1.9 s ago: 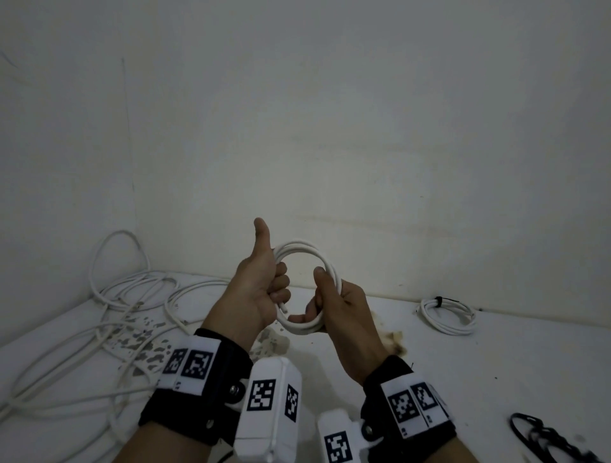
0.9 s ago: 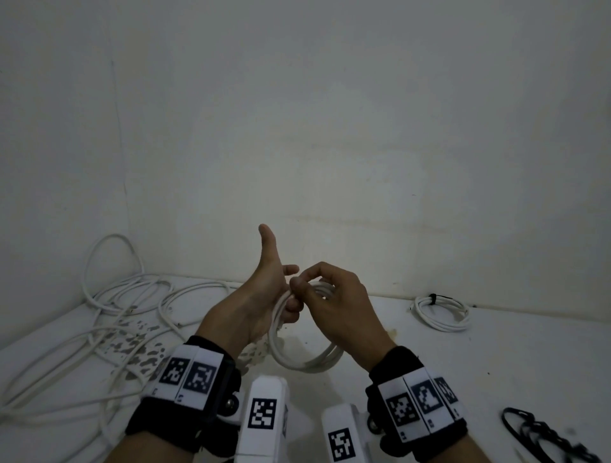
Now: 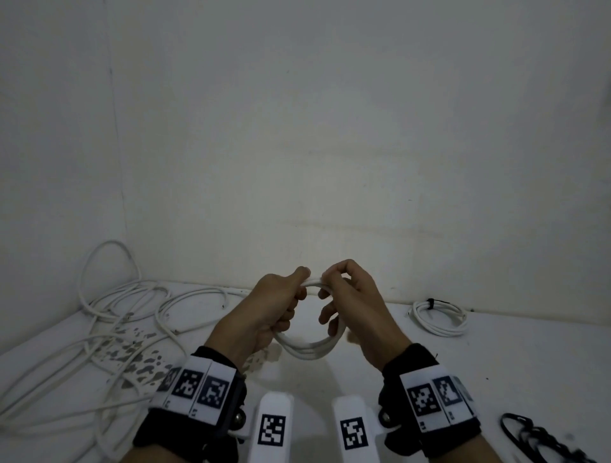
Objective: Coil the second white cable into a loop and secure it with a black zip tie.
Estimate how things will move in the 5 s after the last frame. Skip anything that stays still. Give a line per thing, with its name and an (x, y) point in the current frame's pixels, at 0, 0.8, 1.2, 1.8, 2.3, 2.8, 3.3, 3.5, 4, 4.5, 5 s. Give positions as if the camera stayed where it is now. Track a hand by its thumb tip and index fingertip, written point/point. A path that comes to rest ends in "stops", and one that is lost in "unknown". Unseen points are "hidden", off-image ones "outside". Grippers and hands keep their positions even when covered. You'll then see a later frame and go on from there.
white cable: (309, 321) (318, 322) (346, 345) (464, 381) (503, 400) (527, 408) (534, 412) (523, 406) (418, 372) (324, 332) (315, 328)
black zip tie: hidden hidden hidden hidden hidden (588, 458) (605, 409) (606, 397) (453, 323) (325, 290) (331, 279)
left hand: (310, 270)/(301, 296) (310, 276)/(305, 294) (337, 298)/(331, 316) (450, 326)/(453, 351) (484, 343)/(491, 367) (506, 348)/(514, 373) (511, 351)/(519, 375) (503, 348)/(510, 374) (405, 324)/(404, 344) (312, 292)/(309, 304) (320, 276)/(329, 280)
right hand: (327, 270)/(321, 282) (333, 278)/(334, 290) (399, 287)/(396, 313) (555, 424)/(591, 455) outside outside outside (600, 388)/(608, 391) (449, 343)/(455, 342) (324, 310)/(327, 308) (341, 265)/(338, 252)

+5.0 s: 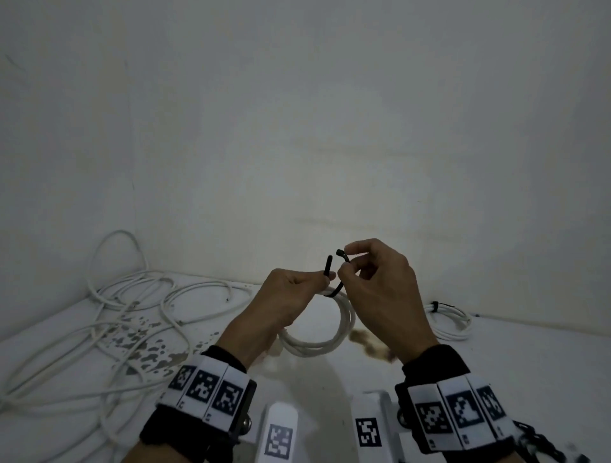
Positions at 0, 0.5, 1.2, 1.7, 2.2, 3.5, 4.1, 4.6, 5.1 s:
white cable: (318, 325) (310, 326) (296, 329) (307, 328) (305, 335) (330, 320) (383, 335) (385, 311) (388, 312)
black zip tie: (336, 277) (334, 278) (330, 293) (332, 299) hidden (328, 272) (388, 299) (390, 287) (391, 286)
left hand: (325, 274)/(334, 278) (325, 280)/(340, 283) (321, 288)/(333, 292) (334, 280)/(343, 296) (303, 274)/(300, 305) (308, 271)/(324, 295) (352, 328)/(359, 326) (365, 314)/(371, 311) (356, 316)/(353, 306)
right hand: (346, 263)/(344, 250) (345, 265)/(336, 251) (343, 278)/(333, 270) (339, 281)/(335, 283) (312, 298)/(313, 303) (350, 321)/(353, 318) (398, 354)/(399, 352) (393, 320)/(397, 325) (404, 327)/(398, 327)

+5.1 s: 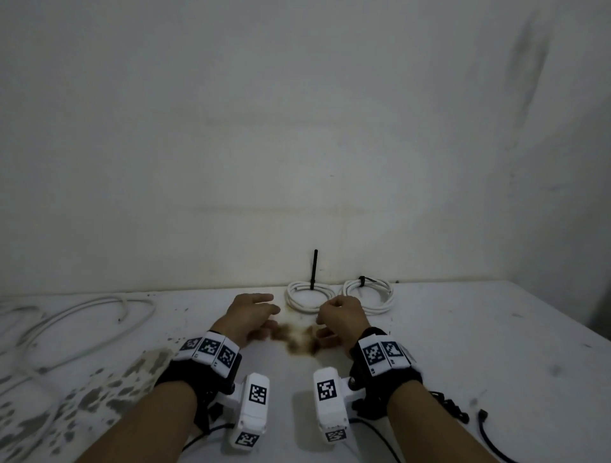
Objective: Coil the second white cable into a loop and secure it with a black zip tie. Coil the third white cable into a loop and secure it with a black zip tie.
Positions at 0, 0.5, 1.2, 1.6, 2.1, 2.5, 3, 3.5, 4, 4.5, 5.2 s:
white cable: hidden hidden outside outside (144, 257) (133, 178) (111, 133) (179, 216) (190, 271) (110, 319) (163, 300)
left hand: (277, 310)/(274, 299) (118, 336)/(123, 336) outside outside (37, 205)/(45, 257) outside outside outside/(29, 260) outside (92, 255)/(113, 242) (139, 267)/(104, 309)
right hand: (327, 313)/(321, 314) (143, 432)/(153, 420) outside outside (130, 253)/(110, 135) (123, 130)/(111, 186) (142, 228)/(153, 154) (239, 246)/(220, 244) (232, 290)/(229, 301) (106, 365)/(107, 377) (175, 303)/(183, 307)

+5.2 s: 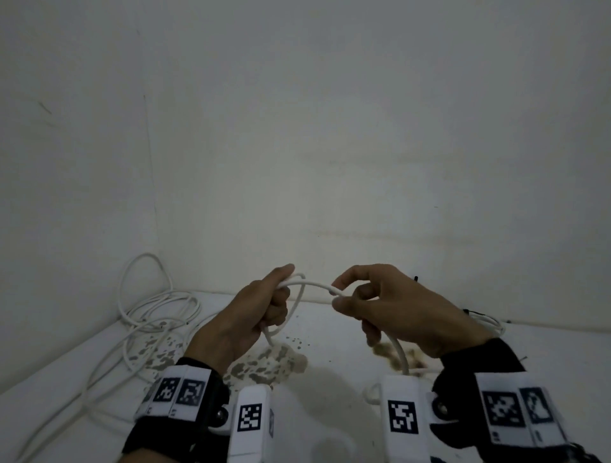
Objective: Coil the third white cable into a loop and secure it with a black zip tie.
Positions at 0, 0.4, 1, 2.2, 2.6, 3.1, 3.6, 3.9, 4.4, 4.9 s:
white cable: (315, 291) (304, 303) (316, 289) (331, 307) (321, 319) (306, 316) (268, 304) (257, 302) (244, 289) (257, 292)
left hand: (295, 268)/(276, 293) (293, 262)/(268, 296) (313, 268)/(287, 300) (314, 263)/(283, 296) (310, 267)/(279, 295) (306, 277)/(270, 296) (260, 265)/(234, 289) (243, 258)/(224, 283) (213, 264)/(210, 282) (230, 265)/(226, 275)
right hand: (329, 292)/(332, 297) (345, 265)/(336, 256) (359, 248)/(358, 259) (361, 295)/(353, 281) (334, 289)/(346, 298) (336, 285)/(383, 309) (338, 276)/(357, 300) (344, 277)/(375, 304) (353, 273)/(356, 285) (288, 319)/(286, 320)

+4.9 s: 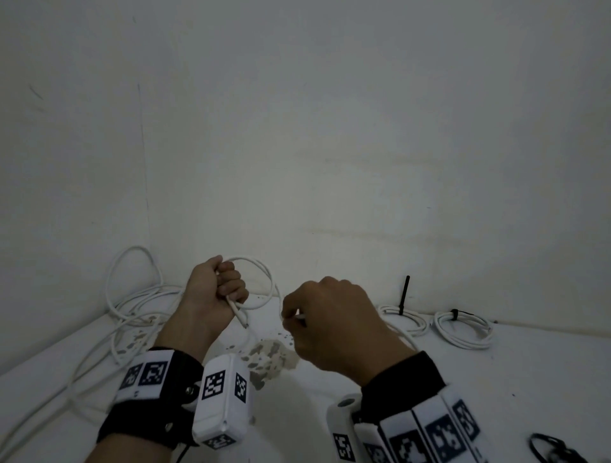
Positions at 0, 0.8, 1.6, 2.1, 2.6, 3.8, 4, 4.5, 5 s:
white cable: (251, 286) (286, 305) (305, 315) (311, 308) (330, 325) (299, 301) (296, 300) (290, 295) (260, 296)
left hand: (224, 259)/(220, 269) (294, 260)/(299, 284) (311, 270)/(283, 295) (296, 254)/(271, 290) (306, 254)/(296, 301) (266, 254)/(265, 289) (265, 253)/(260, 289) (265, 249)/(255, 284) (225, 261)/(228, 287)
right hand: (282, 313)/(280, 314) (279, 300)/(283, 300) (343, 282)/(374, 293) (351, 260)/(354, 283) (375, 246)/(372, 260) (317, 299)/(317, 279) (310, 296)/(304, 278) (324, 313)/(325, 293) (334, 274)/(307, 287)

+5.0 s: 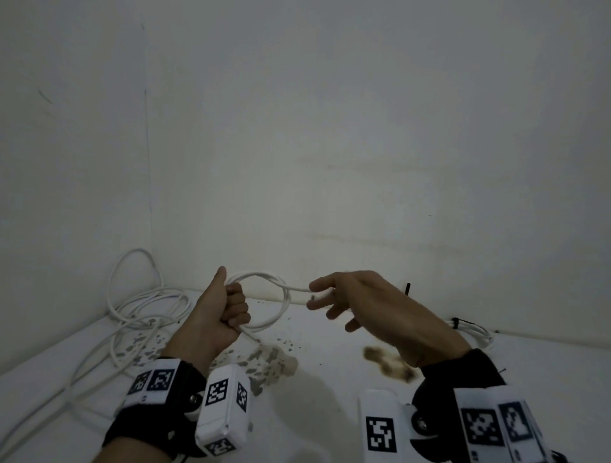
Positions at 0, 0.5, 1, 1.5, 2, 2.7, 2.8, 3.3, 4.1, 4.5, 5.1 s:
white cable: (260, 301) (272, 291) (284, 291) (292, 286) (309, 347) (314, 349) (316, 350) (321, 340) (324, 347) (322, 347) (383, 383)
left hand: (225, 265)/(228, 291) (243, 256)/(244, 276) (266, 250)/(277, 274) (272, 236)/(285, 275) (274, 245)/(300, 316) (301, 251)/(302, 317) (304, 254)/(307, 318) (303, 259)/(318, 311) (325, 271)/(316, 318) (324, 276)/(303, 313) (369, 313)/(362, 346)
right hand: (333, 281)/(306, 293) (289, 317)/(285, 322) (276, 314)/(288, 324) (277, 319)/(295, 327) (292, 316)/(293, 305) (306, 308)/(320, 313) (306, 308)/(318, 310) (318, 290)/(320, 301) (335, 280)/(335, 319) (339, 279)/(335, 314) (453, 320)/(456, 362)

